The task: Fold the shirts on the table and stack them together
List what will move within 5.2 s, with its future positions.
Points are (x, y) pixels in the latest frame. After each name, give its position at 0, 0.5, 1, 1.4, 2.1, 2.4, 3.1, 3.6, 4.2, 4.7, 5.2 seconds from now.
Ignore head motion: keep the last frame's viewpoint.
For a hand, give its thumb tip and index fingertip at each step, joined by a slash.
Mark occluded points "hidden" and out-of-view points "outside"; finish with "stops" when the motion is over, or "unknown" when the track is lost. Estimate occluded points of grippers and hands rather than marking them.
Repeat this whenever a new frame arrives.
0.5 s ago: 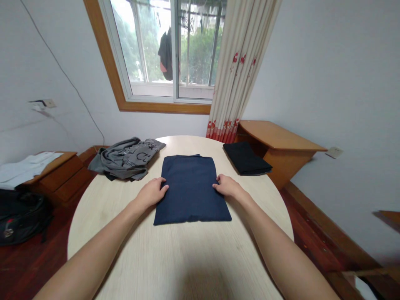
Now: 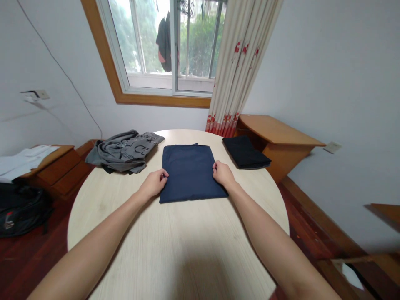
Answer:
navy blue shirt: (191, 172) (190, 168) (190, 171) (191, 171) (192, 208) (193, 207) (193, 205) (192, 204) (193, 203) (192, 204) (191, 206)
left hand: (166, 179)/(168, 178) (186, 188)/(190, 176) (178, 184)/(178, 172) (168, 176)/(167, 174) (173, 204)/(169, 205) (186, 185)/(187, 173) (164, 169)/(159, 171) (164, 165)/(162, 167) (177, 176)/(177, 166) (162, 177)/(164, 167) (157, 192)/(171, 197)
right hand: (216, 171)/(213, 169) (186, 181)/(185, 170) (202, 171)/(205, 163) (213, 171)/(214, 167) (213, 187)/(211, 184) (190, 182)/(187, 168) (210, 166)/(213, 164) (212, 163)/(213, 159) (198, 173)/(198, 164) (214, 171)/(211, 165) (222, 184)/(212, 181)

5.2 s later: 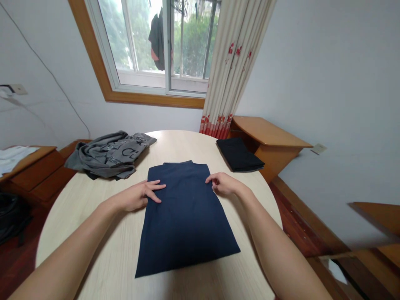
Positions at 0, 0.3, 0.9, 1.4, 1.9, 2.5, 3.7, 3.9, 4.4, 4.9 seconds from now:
navy blue shirt: (183, 212) (183, 194) (181, 182) (178, 178) (178, 176) (178, 177) (178, 178) (178, 179) (179, 177) (179, 185)
left hand: (146, 199)/(162, 204) (149, 185)/(161, 186) (159, 193)/(164, 191) (155, 174)/(150, 185) unknown
right hand: (216, 188)/(205, 185) (210, 174)/(204, 175) (204, 188)/(201, 185) (203, 171)/(207, 178) (203, 175)/(211, 179) (204, 174)/(212, 181) (208, 185)/(221, 187) (209, 191)/(220, 188) (209, 190)/(221, 186) (208, 186)/(221, 190)

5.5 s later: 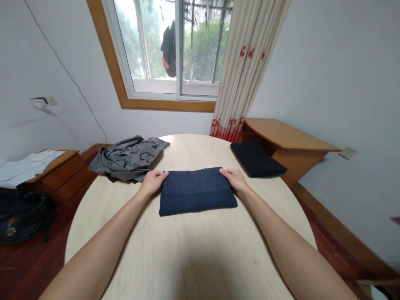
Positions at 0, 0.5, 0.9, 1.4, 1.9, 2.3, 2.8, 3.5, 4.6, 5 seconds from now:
navy blue shirt: (196, 191) (196, 190) (195, 189) (195, 188) (195, 189) (195, 190) (197, 189) (186, 201) (187, 200) (191, 210)
left hand: (170, 172)/(163, 182) (167, 174)/(162, 180) (199, 192)/(197, 179) (197, 191)/(192, 179) (188, 187)/(183, 176) (179, 183)/(173, 173) (197, 215)/(201, 199) (172, 181)/(174, 176) (180, 186)/(175, 169) (179, 178)/(166, 167)
right hand: (219, 169)/(221, 176) (220, 172)/(222, 176) (195, 192)/(191, 176) (193, 191)/(192, 178) (196, 185)/(198, 174) (209, 178)/(212, 171) (214, 179)/(211, 172) (204, 232)/(210, 232) (206, 187)/(206, 184) (204, 187)/(204, 188)

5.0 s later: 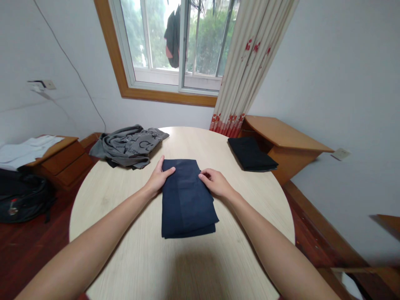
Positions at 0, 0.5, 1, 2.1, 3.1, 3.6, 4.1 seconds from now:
left hand: (176, 166)/(164, 155) (176, 166)/(163, 144) (175, 166)/(174, 159) (181, 174)/(179, 170) (178, 177)/(180, 176) (179, 177)/(179, 173) (181, 183)/(178, 175)
right hand: (199, 175)/(198, 177) (198, 171)/(197, 163) (198, 175)/(198, 168) (199, 180)/(201, 170) stops

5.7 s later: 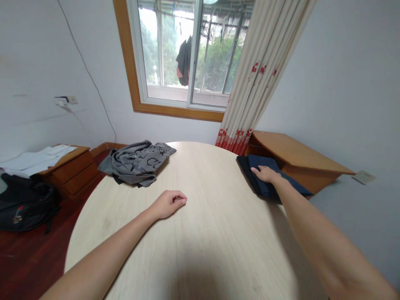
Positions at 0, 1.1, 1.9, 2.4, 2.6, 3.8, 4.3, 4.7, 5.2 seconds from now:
gray T-shirt with black lettering: (136, 162) (136, 162) (136, 162) (136, 161) (141, 163) (175, 197) (171, 209) (169, 233) (169, 239)
left hand: (186, 202)/(186, 204) (149, 171)/(154, 177) (139, 169)/(146, 174) (143, 170)/(145, 173) (158, 175)/(154, 184) (170, 185)/(165, 172) (179, 192)/(176, 178) (183, 219)/(187, 205) (181, 232)/(180, 220)
right hand: (251, 167)/(257, 165) (215, 194)/(216, 186) (216, 194)/(216, 186) (215, 194)/(216, 186) (215, 194)/(216, 186) (198, 210)/(192, 196) (185, 230)/(181, 212) (189, 224)/(180, 212) (200, 216)/(193, 212)

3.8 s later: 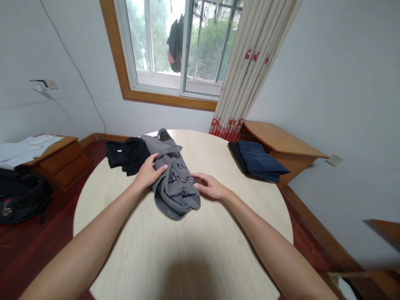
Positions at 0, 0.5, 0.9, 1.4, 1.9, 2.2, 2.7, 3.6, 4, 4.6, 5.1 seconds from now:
gray T-shirt with black lettering: (172, 178) (169, 186) (169, 204) (168, 209) (171, 201) (164, 191) (168, 194) (188, 225) (186, 228) (180, 214) (180, 216)
left hand: (167, 166)/(161, 154) (176, 171)/(172, 161) (180, 192)/(183, 182) (179, 200)/(178, 194) (166, 161)/(158, 162) (129, 144)/(120, 142) (173, 183)/(172, 164) (184, 202)/(183, 201) (171, 205)/(174, 198) (110, 141)/(107, 149) (156, 158)/(158, 157)
right hand: (194, 186)/(188, 176) (182, 200)/(178, 188) (186, 194)/(178, 185) (195, 190)/(189, 188) (204, 172)/(206, 165) (222, 175)/(220, 175) (203, 179)/(202, 172) (234, 164)/(232, 153) (221, 172)/(225, 163) (244, 161)/(244, 149) (229, 169)/(230, 166)

